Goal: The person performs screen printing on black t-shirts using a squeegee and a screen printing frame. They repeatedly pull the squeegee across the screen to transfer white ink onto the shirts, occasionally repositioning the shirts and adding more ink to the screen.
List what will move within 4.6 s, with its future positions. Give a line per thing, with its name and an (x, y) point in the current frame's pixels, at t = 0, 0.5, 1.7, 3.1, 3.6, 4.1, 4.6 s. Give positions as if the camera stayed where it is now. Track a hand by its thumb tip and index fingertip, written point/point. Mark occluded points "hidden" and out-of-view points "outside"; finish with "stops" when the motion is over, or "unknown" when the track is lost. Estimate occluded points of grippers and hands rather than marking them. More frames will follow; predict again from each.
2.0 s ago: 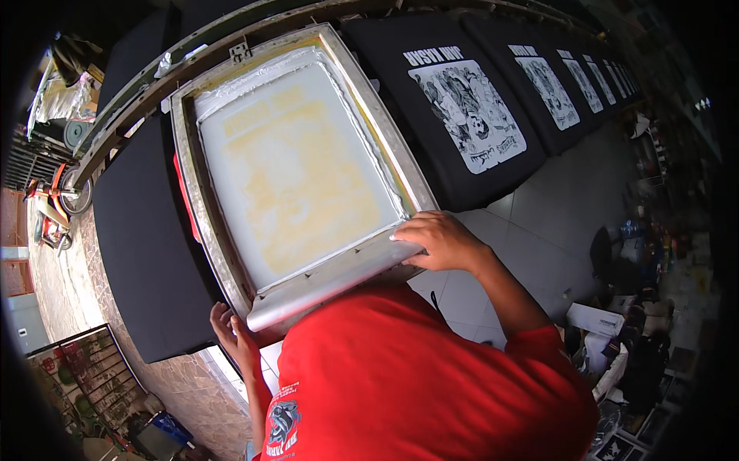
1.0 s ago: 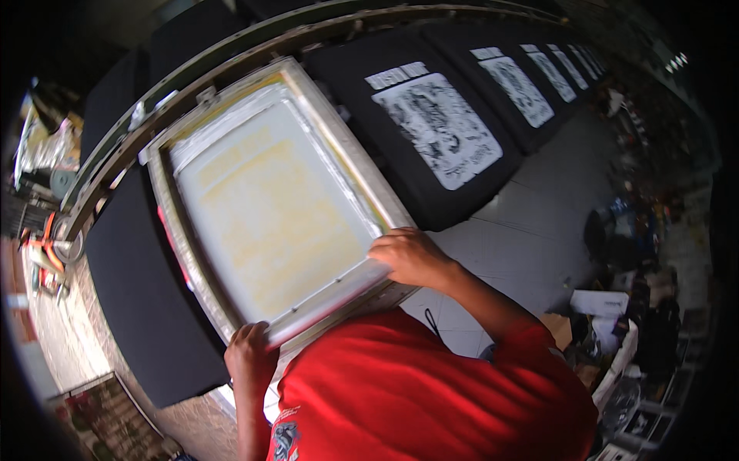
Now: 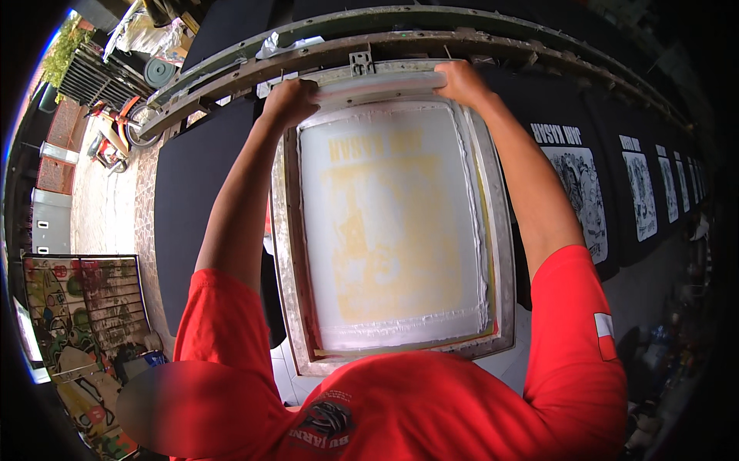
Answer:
aluminium squeegee: (375, 86) (402, 226) (401, 334) (401, 326) (399, 337) (393, 228) (383, 103)
left hand: (311, 108)/(313, 97) (325, 241)/(325, 236) (335, 346)/(340, 335) (319, 335)/(324, 324) (335, 351)/(339, 340) (318, 243)/(326, 229) (314, 123)/(310, 110)
right hand: (434, 89)/(435, 75) (475, 216)/(473, 202) (476, 326)/(468, 313) (486, 319)/(481, 305) (475, 333)/(466, 320) (475, 221)/(462, 207) (444, 108)/(440, 92)

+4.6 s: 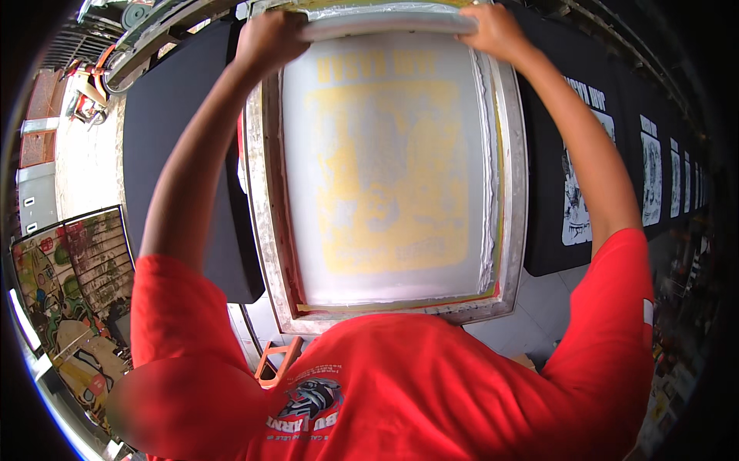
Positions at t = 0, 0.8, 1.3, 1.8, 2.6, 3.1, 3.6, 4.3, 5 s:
aluminium squeegee: (387, 23) (392, 116) (403, 284) (401, 312) (387, 64) (400, 181) (395, 313) (387, 80) (389, 264)
left hand: (299, 44)/(295, 30) (302, 134)/(297, 125) (322, 290)/(321, 289) (326, 321)/(330, 315) (304, 81)/(307, 69) (286, 199)/(283, 187) (324, 325)/(328, 313) (301, 97)/(307, 84) (296, 277)/(299, 269)
right hand: (461, 38)/(458, 20) (479, 120)/(473, 98) (483, 279)/(481, 267) (480, 308)/(475, 298) (472, 73)/(459, 52) (498, 188)/(503, 166) (474, 311)/(468, 300) (474, 88)/(461, 67) (481, 259)/(476, 246)

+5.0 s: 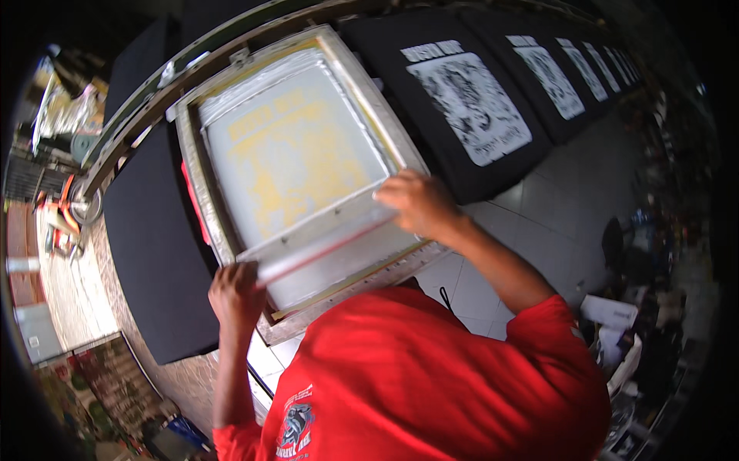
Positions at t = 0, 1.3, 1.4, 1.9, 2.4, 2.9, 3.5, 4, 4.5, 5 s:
aluminium squeegee: (321, 239) (227, 336) stops
screen printing frame: (306, 179) (300, 179) (301, 179) (305, 180) (305, 177) (186, 254) (177, 273) (176, 257) (175, 255) (182, 250)
left hand: (254, 274)/(253, 265) (243, 301)/(245, 308) (241, 302)/(237, 304) (242, 300)/(246, 318) (232, 303)/(244, 315) (158, 364)/(158, 358) (154, 362)/(157, 355) (151, 349)/(164, 352) (150, 345)/(162, 350) (153, 340)/(164, 344)
right hand: (397, 205)/(383, 195) (424, 209)/(435, 203) (427, 209)/(437, 208) (438, 202)/(446, 203) (443, 200)/(447, 204) (297, 292)/(314, 291) (262, 307)/(281, 300) (270, 291)/(287, 299) (266, 294)/(282, 300) (269, 290)/(283, 288)

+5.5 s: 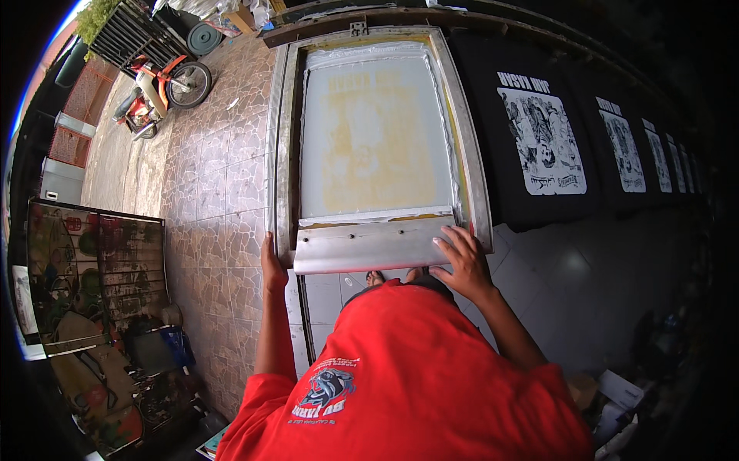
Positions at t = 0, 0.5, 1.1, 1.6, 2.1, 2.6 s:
aluminium squeegee: (376, 245) (381, 235) (384, 235) (377, 88) (376, 65) (390, 236)
left hand: (266, 237)/(275, 229) (273, 235)/(282, 229) (319, 242)/(305, 200) (311, 90)/(311, 81) (321, 68)/(322, 63) (319, 230)/(321, 222)
right hand: (435, 269)/(440, 241) (442, 248)/(441, 222) (443, 232)/(442, 210) (431, 78)/(433, 70) (422, 60)/(421, 51) (455, 228)/(450, 213)

